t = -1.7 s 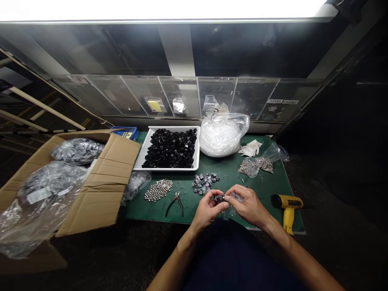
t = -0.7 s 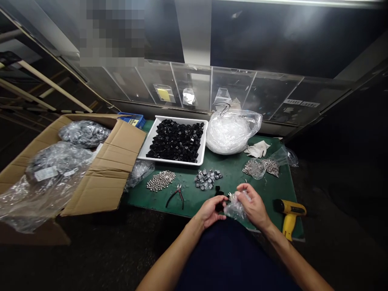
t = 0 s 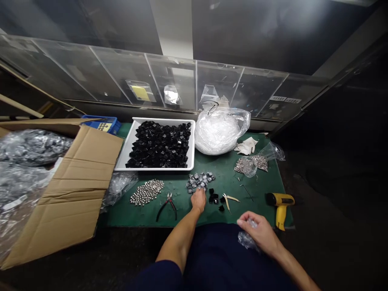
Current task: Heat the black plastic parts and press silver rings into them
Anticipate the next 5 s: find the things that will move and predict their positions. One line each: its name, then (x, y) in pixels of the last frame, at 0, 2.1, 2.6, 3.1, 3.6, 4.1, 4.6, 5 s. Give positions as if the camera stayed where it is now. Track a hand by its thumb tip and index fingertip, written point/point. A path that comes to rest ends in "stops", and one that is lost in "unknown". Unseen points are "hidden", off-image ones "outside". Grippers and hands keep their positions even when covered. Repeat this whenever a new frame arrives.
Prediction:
crumpled clear plastic wrappers: (247, 238) hidden hidden hidden (219, 225) (222, 222) (224, 219) (226, 217)
small black plastic part: (199, 189) hidden hidden (208, 219) (205, 221) (203, 248) (200, 261) (205, 235)
small black plastic part: hidden hidden hidden hidden hidden (211, 179) (211, 183) (213, 201)

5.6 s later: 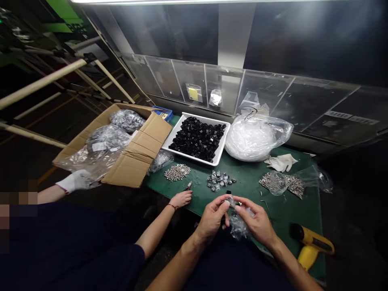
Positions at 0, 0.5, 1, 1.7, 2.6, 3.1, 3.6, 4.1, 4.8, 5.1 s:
crumpled clear plastic wrappers: (239, 226) (237, 218) (245, 229) (241, 234) (241, 239) (238, 232) (232, 231) (227, 230) (249, 239) (247, 238)
small black plastic part: (223, 220) (217, 222) (216, 222) (216, 223) (221, 226) hidden hidden hidden (225, 204) (226, 208)
small black plastic part: (232, 201) (226, 202) (225, 202) (224, 207) (229, 219) (226, 219) (223, 209) (224, 210) (221, 204) (222, 202)
left hand: (229, 202)/(232, 197) (222, 203)/(226, 198) (220, 202)/(224, 196) (220, 202)/(223, 199) (228, 212)/(232, 215) (228, 206)/(230, 211) (222, 200)/(225, 204) (223, 200)/(224, 207) (225, 196)/(223, 197) (223, 194)/(220, 192)
right hand: (235, 207)/(232, 199) (240, 206)/(238, 208) (247, 216)/(245, 220) (242, 229)/(235, 224) (233, 215)/(228, 212) (234, 210)/(234, 214) (224, 216)/(223, 218) (225, 220)/(222, 218) (249, 225)/(262, 241) (249, 226)/(261, 243)

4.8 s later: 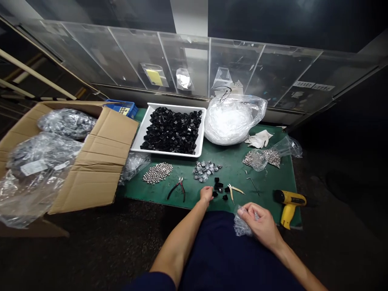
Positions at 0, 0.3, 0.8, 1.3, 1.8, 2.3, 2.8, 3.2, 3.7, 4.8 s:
crumpled clear plastic wrappers: (243, 226) (241, 225) (240, 222) (229, 215) (238, 219) (240, 218) (238, 216) (236, 218) (231, 223) (224, 213)
small black plastic part: hidden hidden (198, 178) (219, 191) (230, 197) (233, 197) (235, 197) (231, 199) (223, 201) (216, 197)
left hand: (213, 186)/(212, 186) (211, 184)/(208, 183) (206, 179)/(203, 177) (215, 193)/(217, 185) (229, 203)/(226, 192) (220, 195)/(218, 193) (218, 196)/(221, 197) (225, 200)/(224, 199) (208, 184)/(219, 190) (215, 184)/(221, 192)
right hand: (241, 211)/(255, 223) (241, 213)/(255, 224) (239, 210)/(250, 220) (226, 200)/(224, 190) (237, 202)/(235, 201) (241, 199)/(241, 204) (241, 198)/(243, 203) (238, 201)/(241, 206) (231, 206)/(235, 211) (222, 199)/(223, 201)

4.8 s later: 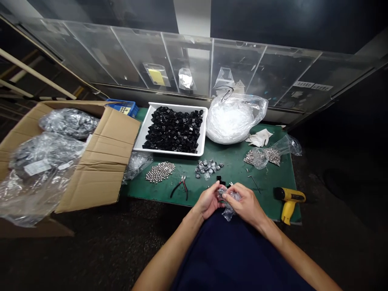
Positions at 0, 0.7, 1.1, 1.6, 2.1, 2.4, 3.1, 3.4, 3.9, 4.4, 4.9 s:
crumpled clear plastic wrappers: (229, 209) (235, 213) (235, 210) (233, 207) (239, 209) (239, 210) (239, 217) (240, 215) (236, 216) (237, 210) (239, 210)
small black plastic part: (221, 194) (193, 181) hidden hidden hidden hidden hidden hidden hidden hidden hidden
small black plastic part: hidden hidden (205, 176) (225, 194) (232, 195) (229, 198) (227, 198) (232, 198) (223, 198) (225, 192) (226, 196)
left hand: (219, 182)/(225, 189) (200, 177)/(197, 177) (206, 176)/(204, 176) (222, 192)/(225, 192) (231, 195)/(229, 194) (227, 196)/(224, 200) (222, 192)/(222, 192) (229, 200)/(227, 196) (217, 190)/(216, 190) (218, 191)/(216, 190) (211, 180)/(221, 188)
right hand: (227, 195)/(227, 197) (237, 200)/(234, 195) (231, 197)/(231, 192) (228, 200)/(225, 191) (235, 202)/(233, 195) (235, 206)/(233, 199) (235, 205)/(233, 201) (238, 203)/(236, 199) (233, 203)/(231, 200) (234, 198)/(234, 194) (234, 201)/(236, 197)

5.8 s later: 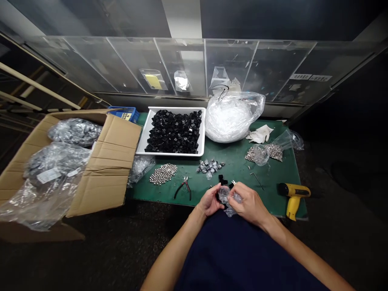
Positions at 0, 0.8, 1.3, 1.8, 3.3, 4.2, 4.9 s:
crumpled clear plastic wrappers: (231, 207) (241, 211) (240, 205) (249, 203) (242, 211) (245, 208) (247, 203)
small black plastic part: (223, 195) (205, 180) hidden hidden hidden hidden hidden
small black plastic part: hidden (209, 172) (214, 174) (234, 187) (207, 182) hidden hidden
small black plastic part: hidden hidden hidden hidden hidden (209, 169) (240, 185)
left hand: (220, 184)/(228, 188) (210, 174)/(207, 175) (215, 173)/(214, 176) (226, 192)/(223, 192) (212, 180)/(210, 179) (215, 168)/(212, 167) (235, 186)/(234, 181)
right hand: (232, 197)/(231, 199) (245, 203)/(241, 203) (237, 188)/(237, 191) (243, 184)/(233, 183) (244, 200)/(239, 196) (241, 194)/(242, 199) (244, 185)/(239, 184)

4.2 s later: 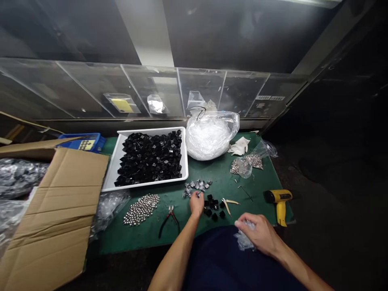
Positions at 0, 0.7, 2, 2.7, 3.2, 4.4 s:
crumpled clear plastic wrappers: (245, 238) (247, 234) (241, 242) (244, 260) (240, 246) (241, 216)
small black plastic part: (198, 194) (236, 216) (230, 223) (194, 214) (194, 214) hidden
small black plastic part: hidden hidden hidden hidden (188, 202) (234, 201)
left hand: (204, 191)/(201, 191) (231, 215)/(228, 207) (219, 205)/(224, 210) (192, 200)/(191, 202) (197, 193)/(197, 195) (226, 204)/(226, 207)
right hand: (238, 222)/(239, 226) (239, 213)/(234, 212) (241, 219)/(239, 222) (240, 236)/(233, 239) (230, 236)/(234, 243) (241, 196)/(240, 200)

